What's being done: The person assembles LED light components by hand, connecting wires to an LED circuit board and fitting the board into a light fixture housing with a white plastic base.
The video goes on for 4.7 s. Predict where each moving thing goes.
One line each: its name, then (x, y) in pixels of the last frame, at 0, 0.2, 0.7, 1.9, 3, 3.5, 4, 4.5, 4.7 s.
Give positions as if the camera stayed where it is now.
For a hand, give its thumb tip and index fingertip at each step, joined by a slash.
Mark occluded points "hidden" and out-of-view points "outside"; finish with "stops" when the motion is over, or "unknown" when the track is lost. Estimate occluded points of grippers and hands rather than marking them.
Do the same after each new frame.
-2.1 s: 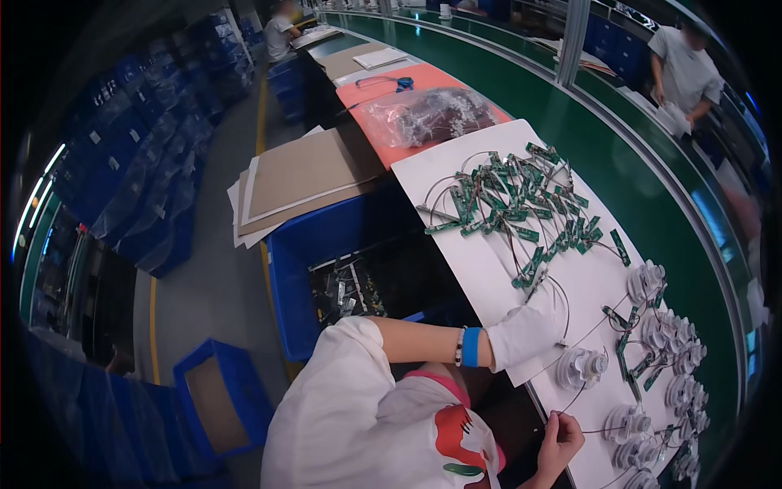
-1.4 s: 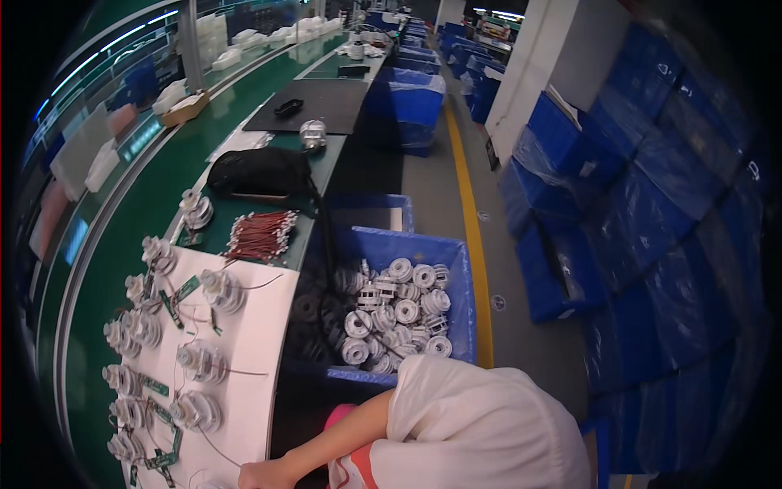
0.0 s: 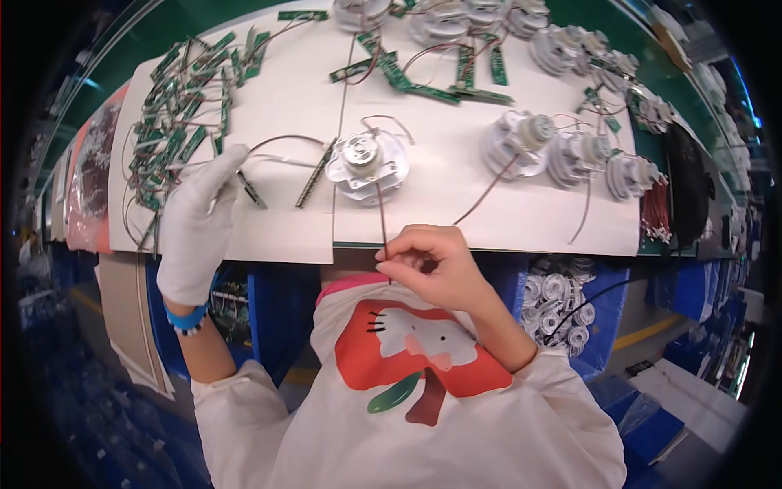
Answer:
white plastic base with motor and wires: (367, 165) (368, 170) (370, 174) (372, 172) (383, 171) (388, 161) (403, 165) (380, 153) (387, 152)
wired pair of green LED boards: (250, 186) (251, 192) (244, 177) (206, 207) (342, 271) (341, 258) (358, 261) (346, 246) (351, 243)
left hand: (228, 189)/(238, 155) (252, 183)/(253, 153) (263, 183)/(232, 161) (193, 200)/(191, 199) (325, 295)/(317, 291) (339, 271)/(332, 273) (352, 270)/(350, 270) (325, 263)/(320, 250) (337, 264)/(332, 251)
right hand: (385, 267)/(389, 265) (391, 281)/(397, 278) (396, 280)/(398, 276) (376, 307)/(387, 301) (358, 261)/(361, 250) (373, 233)/(372, 231) (392, 235)/(392, 232) (361, 253)/(356, 232) (361, 249)/(359, 228)

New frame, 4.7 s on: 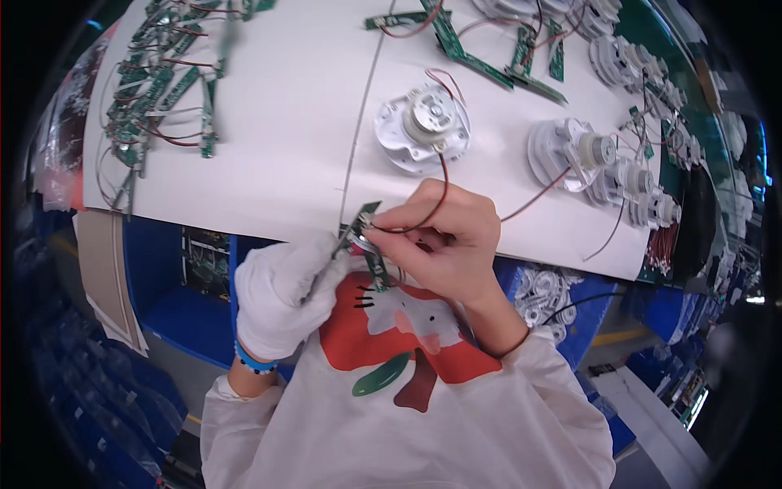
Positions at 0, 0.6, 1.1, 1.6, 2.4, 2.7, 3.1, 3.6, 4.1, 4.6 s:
white plastic base with motor and wires: (423, 128) (415, 134) (409, 127) (412, 132) (412, 132) (403, 128) (395, 131) (367, 133) (350, 130) (341, 137)
wired pair of green LED boards: (358, 230) (344, 265) (337, 260) (322, 239) (321, 240) (323, 243) (327, 245) (339, 242) (340, 229) (334, 214)
left hand: (337, 252)/(335, 240) (336, 280)/(334, 265) (329, 261)/(331, 249) (307, 257)/(309, 251) (310, 258)/(311, 250) (311, 256)/(315, 248) (311, 258)/(318, 253) (325, 259)/(327, 250) (323, 251)/(326, 249) (320, 234)/(326, 236)
right hand: (370, 241)/(373, 218) (377, 235)/(371, 219) (352, 234)/(364, 220) (423, 217)/(422, 214) (446, 74)/(456, 68) (430, 72)/(440, 57) (397, 75)/(393, 55) (455, 4)/outside outside/(487, 3) (425, 39)/(433, 31)

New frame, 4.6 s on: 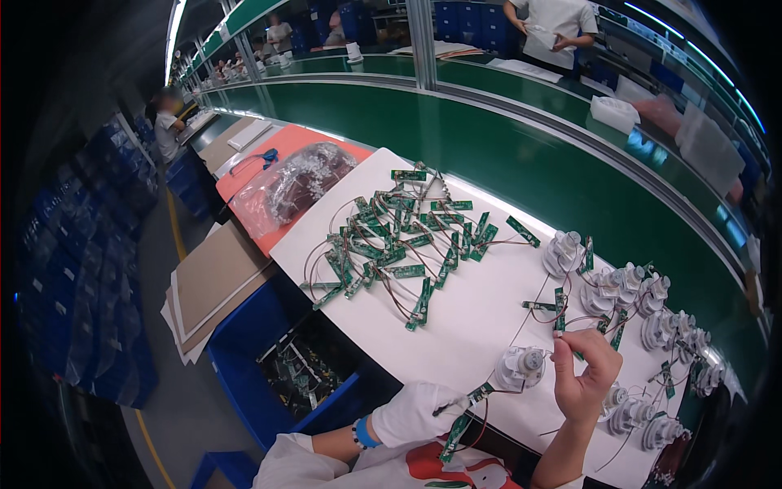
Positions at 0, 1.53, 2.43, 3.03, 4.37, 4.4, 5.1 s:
white plastic base with motor and wires: (519, 368) (518, 343) (516, 356) stops
wired pair of green LED boards: (473, 399) (456, 363) (465, 371) (471, 359) stops
left hand: (462, 405)/(461, 408) (440, 373)/(437, 372) (459, 380)/(456, 383) (458, 369)/(463, 369) (451, 365)/(468, 373) stops
right hand: (557, 343)/(561, 342) (505, 370)/(504, 366) (486, 378)/(489, 372) (487, 380)/(492, 377) (492, 392)/(489, 392) (492, 393)/(490, 392) (499, 401)/(489, 386)

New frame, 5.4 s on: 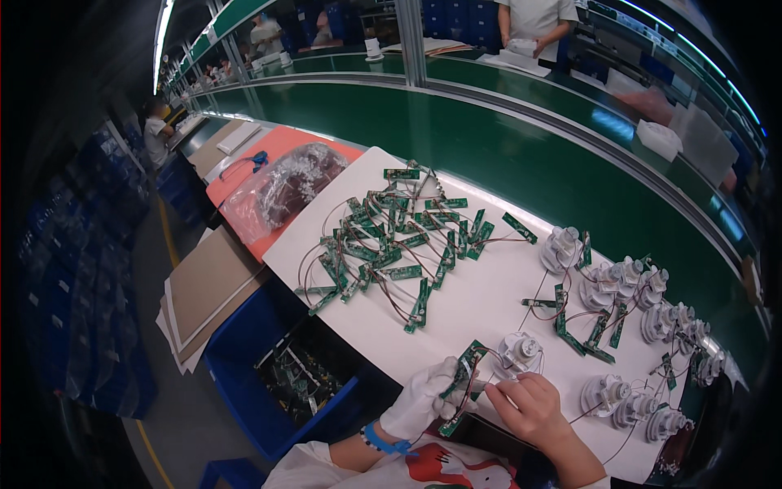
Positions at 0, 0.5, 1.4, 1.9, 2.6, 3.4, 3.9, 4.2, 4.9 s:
wired pair of green LED boards: (468, 364) (457, 373) (457, 369) (463, 374) (487, 375) (470, 365) (471, 371) (474, 366) (474, 383)
left hand: (448, 374)/(466, 374) (443, 380)/(455, 377) (459, 389)/(459, 398) (464, 396)/(463, 400) (471, 394)/(477, 367) (459, 398)/(461, 391) (472, 392)/(474, 392) (468, 392)/(477, 372) (462, 401)/(474, 379)
right hand: (502, 401)/(493, 388) (522, 393)/(518, 383) (492, 393)/(496, 387) (493, 391)/(497, 386) (498, 386)/(500, 382) (499, 382)/(500, 378) (501, 396)/(505, 383) (501, 383)/(505, 378) (502, 395)/(505, 369)

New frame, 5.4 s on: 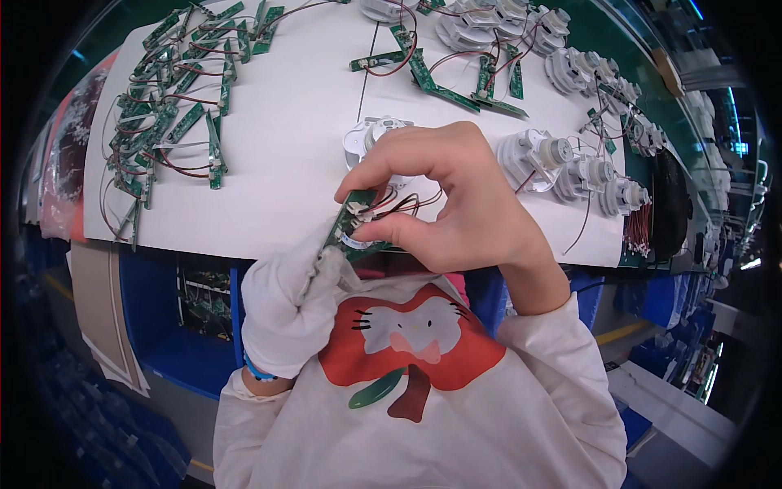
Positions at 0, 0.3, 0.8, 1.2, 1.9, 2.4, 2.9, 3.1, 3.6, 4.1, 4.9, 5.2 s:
white plastic base with motor and wires: (369, 138) (374, 132) (386, 147) (395, 160) (422, 63) (422, 54) stops
wired pair of green LED boards: (352, 220) (336, 211) (274, 193) (318, 178) (331, 110) (324, 97) (335, 94) (340, 95) (326, 80) stops
left hand: (324, 249)/(339, 242) (315, 250)/(320, 214) (261, 207)/(286, 218) (304, 202)/(312, 196) (299, 166)/(255, 140) (298, 170)/(259, 144) (293, 175)/(255, 149) (297, 176)/(257, 148) (263, 180)/(227, 143) (253, 168)/(230, 142) (178, 209)/(167, 200) (158, 162)/(172, 188)
right hand: (371, 224)/(355, 197) (358, 227)/(336, 177) (389, 219)/(376, 105) (393, 208)/(414, 107) (405, 97)/(463, 28) (422, 118)/(448, 56) (385, 166)/(380, 139) (391, 153)/(392, 122) (368, 200)/(369, 161) (528, 211)/(539, 198) (491, 226)/(478, 225) (486, 223)/(475, 224)

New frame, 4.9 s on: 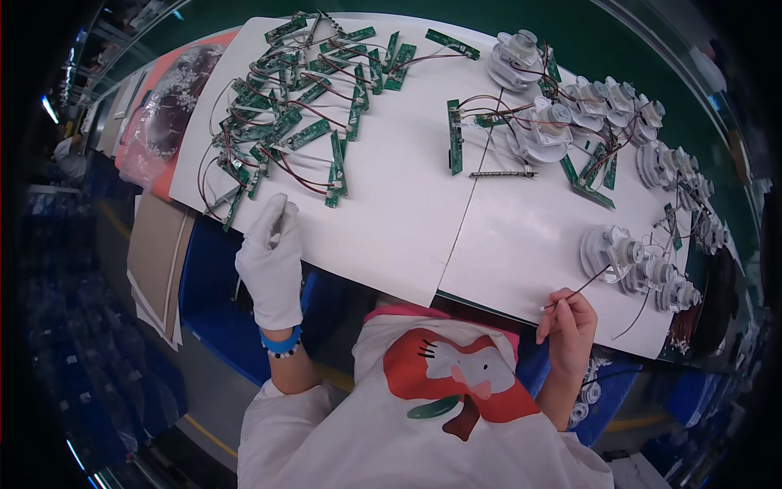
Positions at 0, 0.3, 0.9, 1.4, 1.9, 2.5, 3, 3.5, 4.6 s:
wired pair of green LED boards: (307, 134) (307, 134) (314, 131) (299, 135) (293, 129) (399, 187) (442, 222) (417, 226) (439, 254)
left hand: (289, 208)/(279, 195) (279, 159)/(284, 185) (300, 133)/(304, 168) (306, 109)/(296, 154) (285, 105)/(305, 147) (409, 188)/(425, 210) (378, 220)/(375, 213) (400, 250)/(410, 228) (412, 246)/(430, 227)
right hand: (561, 300)/(551, 296) (558, 296)/(549, 295) (556, 293)/(548, 293) (557, 292)/(548, 287) (554, 288)/(547, 288) (539, 304)/(537, 295) (539, 309)/(536, 300) (540, 304)/(537, 291) (543, 301)/(540, 291)

